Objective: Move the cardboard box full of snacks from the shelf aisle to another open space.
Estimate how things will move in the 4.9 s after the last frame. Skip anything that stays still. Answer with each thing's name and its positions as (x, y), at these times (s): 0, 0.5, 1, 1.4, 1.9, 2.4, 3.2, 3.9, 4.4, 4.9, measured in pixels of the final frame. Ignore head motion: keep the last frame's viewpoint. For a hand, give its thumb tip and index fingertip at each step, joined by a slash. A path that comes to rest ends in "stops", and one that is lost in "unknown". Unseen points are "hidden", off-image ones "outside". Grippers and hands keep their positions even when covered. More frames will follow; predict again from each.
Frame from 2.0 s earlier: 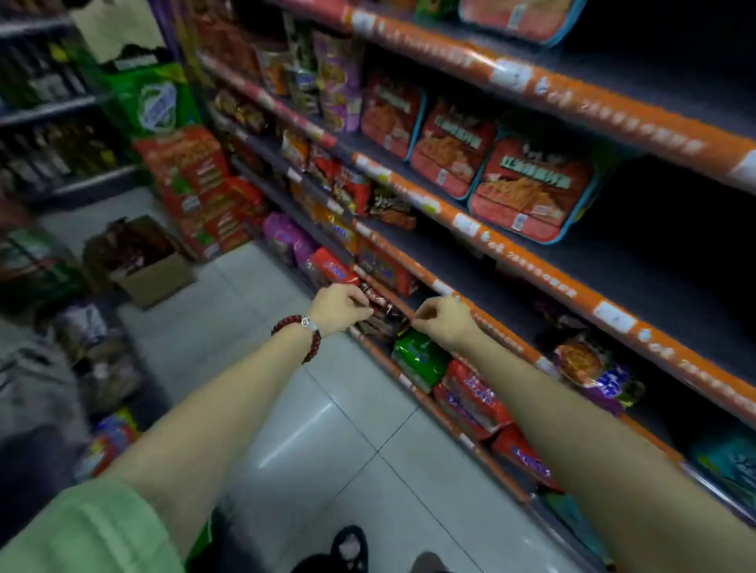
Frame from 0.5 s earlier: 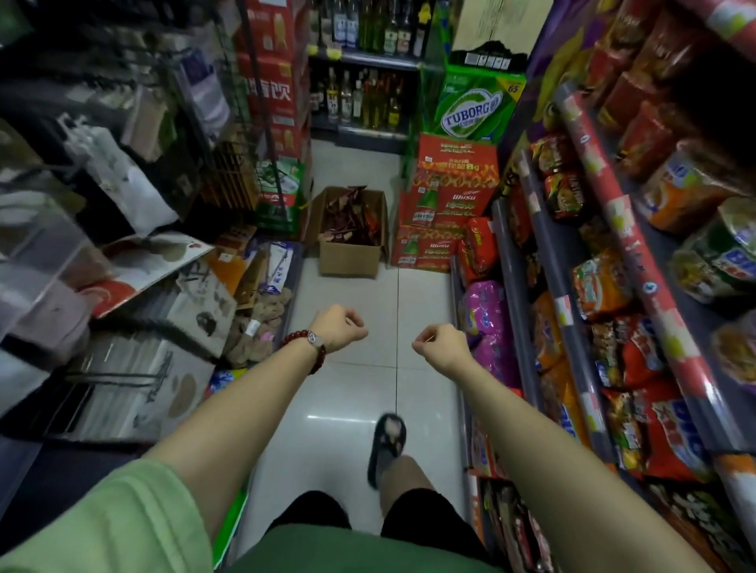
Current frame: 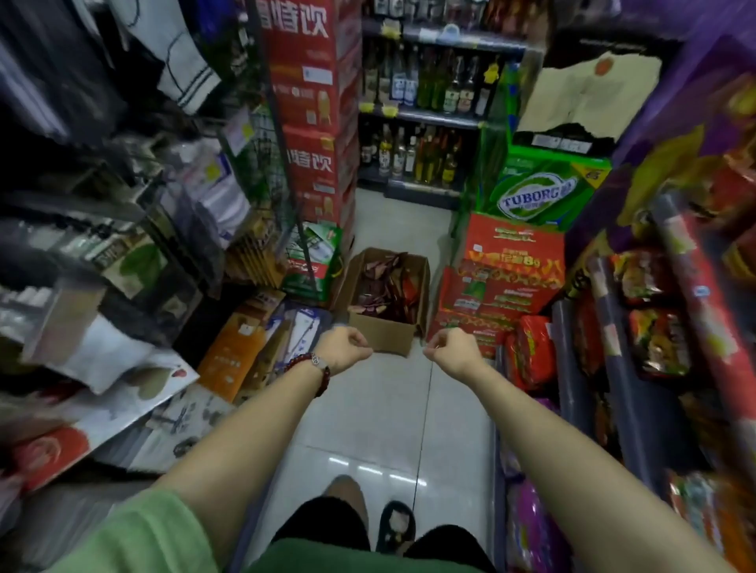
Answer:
open cardboard box: (385, 301) (385, 301) (385, 301) (385, 301) (385, 301) (387, 300) (388, 299) (393, 251) (396, 223) (407, 240)
left hand: (373, 350)/(366, 349) (371, 236)/(369, 238) (383, 211)/(380, 215) (373, 233)/(359, 243) (368, 273)/(358, 275) (368, 284)/(354, 277) (359, 280)/(359, 275) (360, 215)/(356, 214) (349, 180)/(350, 176) (368, 179)/(370, 176)
right hand: (425, 349)/(429, 354) (408, 239)/(408, 240) (428, 218)/(432, 225) (411, 246)/(418, 251) (409, 280)/(418, 280) (413, 293)/(423, 292) (419, 293)/(422, 290) (439, 230)/(441, 229) (453, 194)/(455, 197) (475, 226)/(482, 228)

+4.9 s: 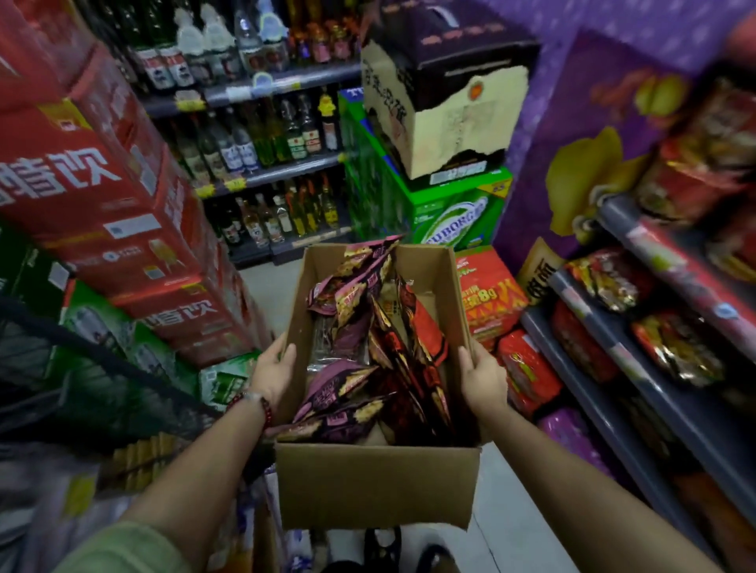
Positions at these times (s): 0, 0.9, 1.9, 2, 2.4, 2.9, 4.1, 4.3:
open cardboard box: (378, 380) (529, 471) outside outside outside outside outside hidden
left hand: (294, 346)/(289, 332) (457, 383)/(459, 362) (511, 470)/(521, 449) (538, 492)/(546, 469) (643, 570)/(665, 559) outside unknown
right hand: (464, 347)/(466, 335) (674, 524)/(681, 501) outside outside outside outside unknown

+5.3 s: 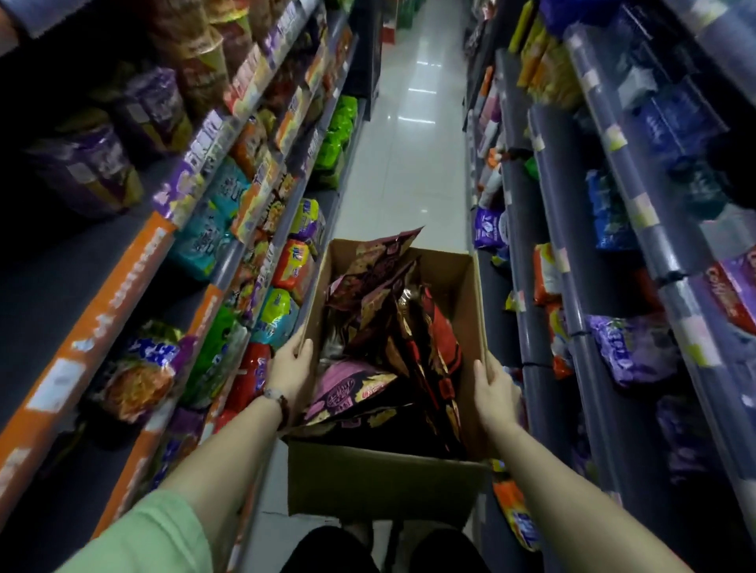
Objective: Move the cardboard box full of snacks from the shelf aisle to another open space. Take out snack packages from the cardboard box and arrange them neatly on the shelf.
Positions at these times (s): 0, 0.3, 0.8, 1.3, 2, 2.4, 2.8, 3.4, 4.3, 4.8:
open cardboard box: (392, 378) (403, 301) (391, 287) (384, 318) stops
pink and black biscuit pouch: (348, 390) (348, 390) (348, 390) (348, 390) (348, 390) (348, 390) (370, 328) (367, 328) (359, 295) (338, 185)
red and black biscuit pouch: (408, 354) (408, 354) (408, 354) (408, 354) (408, 354) (408, 354) (390, 318) (394, 317) (389, 299) (387, 209)
left hand: (310, 340)/(305, 326) (335, 278)/(331, 271) (343, 273)/(341, 267) (349, 308)/(350, 300) (351, 315)/(350, 307) (353, 312)/(350, 307) (379, 330)/(378, 320) (369, 323)/(371, 321) (358, 285)/(357, 284) (339, 157)/(337, 159)
right hand: (481, 362)/(482, 351) (474, 293)/(478, 288) (438, 283)/(442, 281) (420, 316)/(421, 313) (417, 323)/(421, 319) (410, 310)/(419, 307) (384, 312)/(392, 303) (389, 314)/(392, 309) (390, 283)/(388, 276) (382, 159)/(383, 154)

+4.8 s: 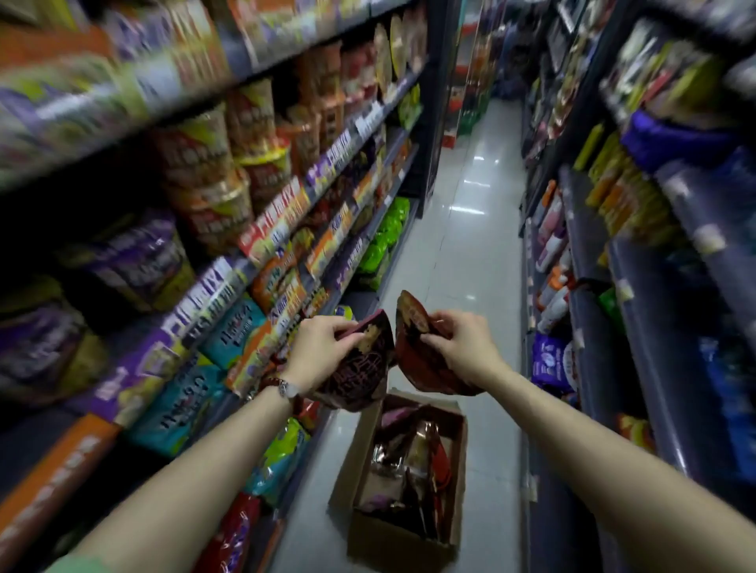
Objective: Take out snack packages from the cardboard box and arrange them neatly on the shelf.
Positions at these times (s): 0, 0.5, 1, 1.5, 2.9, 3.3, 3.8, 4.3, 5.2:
pink and black biscuit pouch: (357, 366) (263, 337) outside hidden hidden hidden hidden hidden hidden
red and black biscuit pouch: (425, 352) (377, 282) (194, 296) hidden hidden hidden hidden hidden hidden
left hand: (362, 332)/(361, 329) (264, 253)/(253, 248) outside unknown
right hand: (421, 337)/(423, 327) (357, 254)/(345, 223) (47, 269)/(32, 240) unknown

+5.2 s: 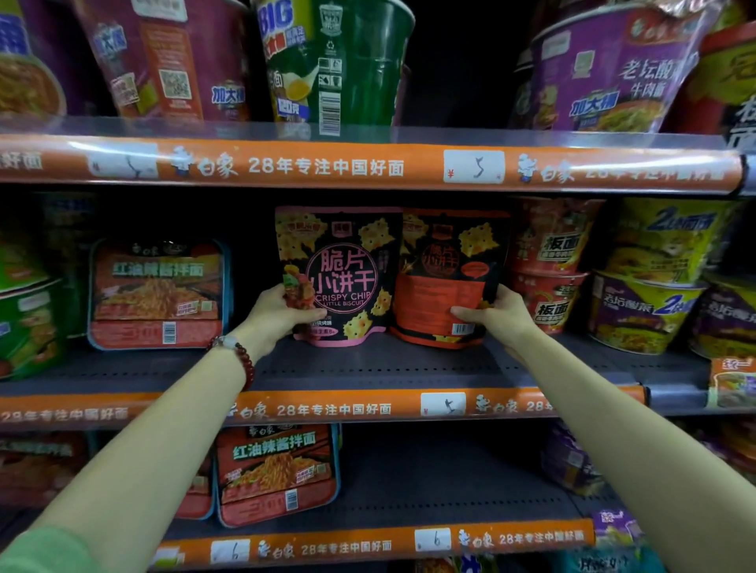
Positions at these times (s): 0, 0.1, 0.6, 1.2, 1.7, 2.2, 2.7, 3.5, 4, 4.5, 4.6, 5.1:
red and black biscuit pouch: (446, 279) (446, 279) (450, 286) (451, 284) (438, 292) stops
left hand: (330, 313)/(320, 289) (329, 315)/(318, 291) (326, 328)/(319, 298) (313, 325)/(293, 340) (454, 362)/(437, 358) outside outside outside outside outside outside outside
right hand: (450, 310)/(462, 286) (450, 310)/(462, 286) (454, 324)/(461, 298) (468, 329)/(502, 328) (487, 372)/(498, 361) outside outside outside outside outside outside outside

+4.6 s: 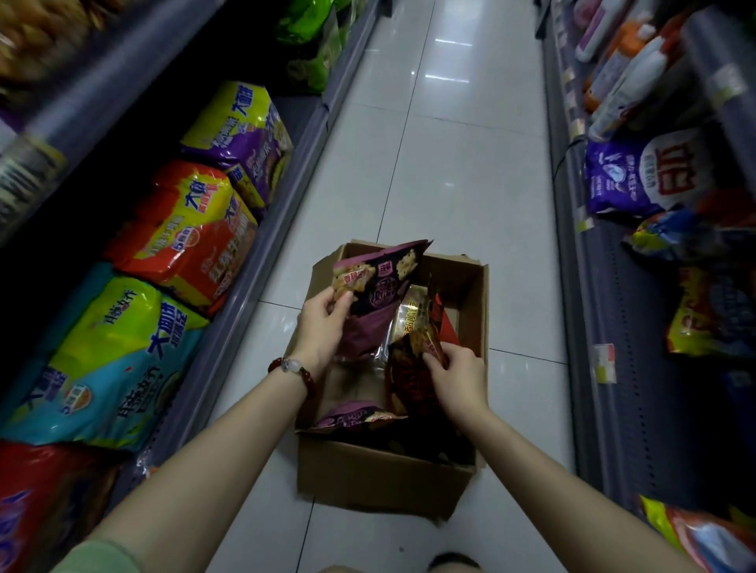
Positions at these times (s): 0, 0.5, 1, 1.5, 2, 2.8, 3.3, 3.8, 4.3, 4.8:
pink and black biscuit pouch: (373, 295) outside hidden hidden hidden hidden hidden hidden hidden hidden
red and black biscuit pouch: (416, 369) (718, 35) hidden hidden hidden hidden hidden hidden hidden hidden
left hand: (353, 290)/(363, 291) outside unknown
right hand: (428, 349)/(420, 353) outside/(574, 33) unknown

